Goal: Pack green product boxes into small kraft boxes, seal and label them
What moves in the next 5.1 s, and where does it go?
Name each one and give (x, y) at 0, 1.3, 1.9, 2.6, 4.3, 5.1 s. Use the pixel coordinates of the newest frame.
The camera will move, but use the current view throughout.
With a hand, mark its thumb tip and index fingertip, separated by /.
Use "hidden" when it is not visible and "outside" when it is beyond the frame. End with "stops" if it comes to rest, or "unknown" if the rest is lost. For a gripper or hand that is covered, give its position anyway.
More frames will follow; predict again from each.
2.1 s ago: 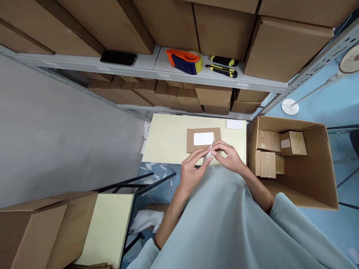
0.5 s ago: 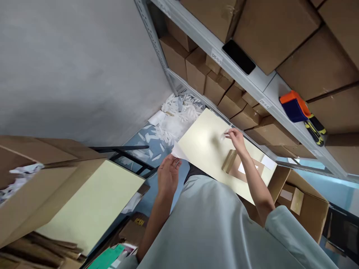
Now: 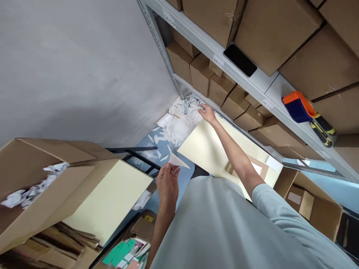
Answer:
white adhesive label: (177, 161) (284, 195) (274, 195) (265, 184) (257, 169) (256, 171)
left hand: (169, 163)/(170, 164) (279, 197)/(270, 191) (263, 192)/(254, 186) (261, 184)/(254, 184) (255, 171)/(249, 172) (247, 168)/(245, 162)
right hand: (197, 109)/(199, 108) (273, 193)/(268, 192) (275, 196)/(272, 195) (268, 179)/(270, 180) (254, 160)/(255, 163) (257, 166)/(254, 160)

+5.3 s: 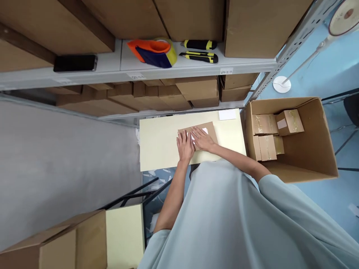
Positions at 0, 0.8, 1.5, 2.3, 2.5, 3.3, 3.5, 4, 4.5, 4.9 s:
small kraft box: (198, 136) (198, 136) (198, 136) (198, 136) (198, 136) (198, 136) (198, 136) (200, 137) (186, 142) (175, 144)
left hand: (192, 140)/(190, 132) (193, 141)/(187, 132) (194, 139)/(190, 129) (202, 138)/(198, 128) (195, 141)/(189, 131) (197, 140)/(192, 131) (197, 140)/(193, 132) (194, 148)/(188, 135) (167, 144)/(169, 138) (157, 146)/(159, 143)
right hand: (193, 140)/(190, 132) (204, 137)/(204, 126) (206, 135)/(203, 126) (205, 136)/(205, 125) (205, 136)/(205, 125) (203, 137)/(205, 126) (203, 137)/(205, 126) (215, 138)/(224, 132) unknown

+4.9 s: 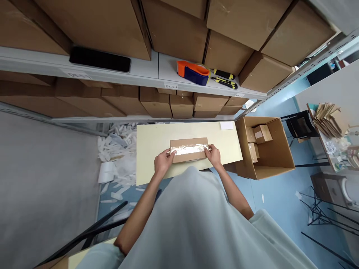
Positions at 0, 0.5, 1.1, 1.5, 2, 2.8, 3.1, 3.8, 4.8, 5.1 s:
small kraft box: (189, 149) (189, 151) (185, 150) (192, 151) (261, 143) (258, 134) (253, 133) (261, 132) hidden hidden
left hand: (175, 151)/(173, 149) (175, 152)/(172, 150) (173, 152)/(168, 152) (183, 152)/(176, 147) (256, 139)/(250, 135) (257, 126)/(255, 126) (251, 128)/(250, 125) (260, 136)/(258, 135) outside/(160, 245) outside
right hand: (205, 148)/(206, 148) (204, 148)/(207, 147) (202, 150)/(205, 147) (207, 153)/(210, 152) (264, 158)/(262, 160) (259, 142)/(258, 144) (252, 141)/(252, 142) (257, 140)/(255, 141) (196, 217)/(193, 205) outside

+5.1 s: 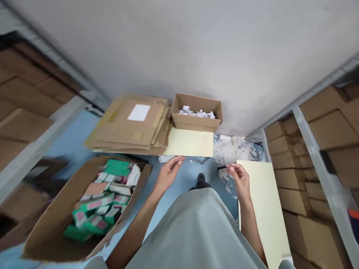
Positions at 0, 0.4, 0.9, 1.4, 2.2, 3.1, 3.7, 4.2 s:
green product box with pink picture: hidden hidden (94, 226) (94, 226) (94, 226) (96, 236) (98, 222) (83, 219)
left hand: (182, 161)/(183, 158) (153, 170)/(156, 169) (101, 194)/(111, 189) outside/(3, 257) outside/(21, 248) (97, 242)/(101, 241) unknown
right hand: (230, 167)/(229, 165) (180, 144)/(181, 146) (114, 173)/(122, 172) outside/(12, 239) outside/(18, 245) (88, 241)/(88, 241) (92, 228)/(83, 230) (74, 230)/(69, 219)

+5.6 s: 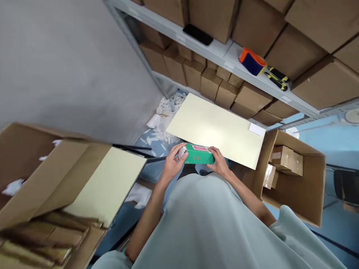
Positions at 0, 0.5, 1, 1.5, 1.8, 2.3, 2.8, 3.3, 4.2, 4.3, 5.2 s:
green product box with pink picture: (197, 154) (194, 123) (196, 115) (191, 114) (190, 111) (189, 115) (191, 112) (194, 111) (189, 108) (190, 109) (191, 112)
left hand: (187, 153)/(187, 144) (185, 105)/(192, 105) (195, 106)/(197, 101) (192, 105)/(191, 100) (189, 102)/(188, 95) (188, 102)/(188, 99) (190, 105)/(188, 95) (186, 119)/(190, 119) (179, 115)/(185, 118) (180, 116)/(185, 118) (181, 119)/(186, 120)
right hand: (208, 164)/(206, 149) (193, 137)/(201, 130) (193, 124)/(195, 126) (187, 126)/(203, 118) (187, 126)/(198, 117) (189, 128)/(198, 121) (187, 124)/(199, 115) (191, 118)/(202, 114) (199, 99)/(205, 99) (198, 100)/(204, 100) (198, 104)/(205, 102)

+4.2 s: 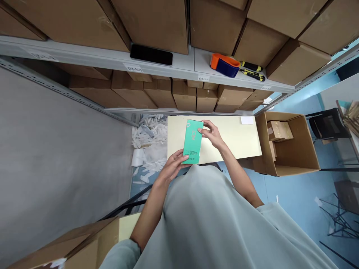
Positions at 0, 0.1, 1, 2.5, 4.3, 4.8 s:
green product box with pink picture: (193, 142) (193, 142) (195, 143) (197, 141) (183, 145) (175, 130)
left hand: (188, 155)/(189, 150) (190, 156)/(189, 151) (190, 156)/(191, 151) (195, 157)/(185, 147) (168, 148)/(173, 145) (178, 146)/(177, 141)
right hand: (198, 129)/(200, 123) (198, 130)/(199, 124) (199, 133)/(201, 125) (199, 133)/(203, 125) (195, 140)/(197, 141) (178, 119)/(176, 118)

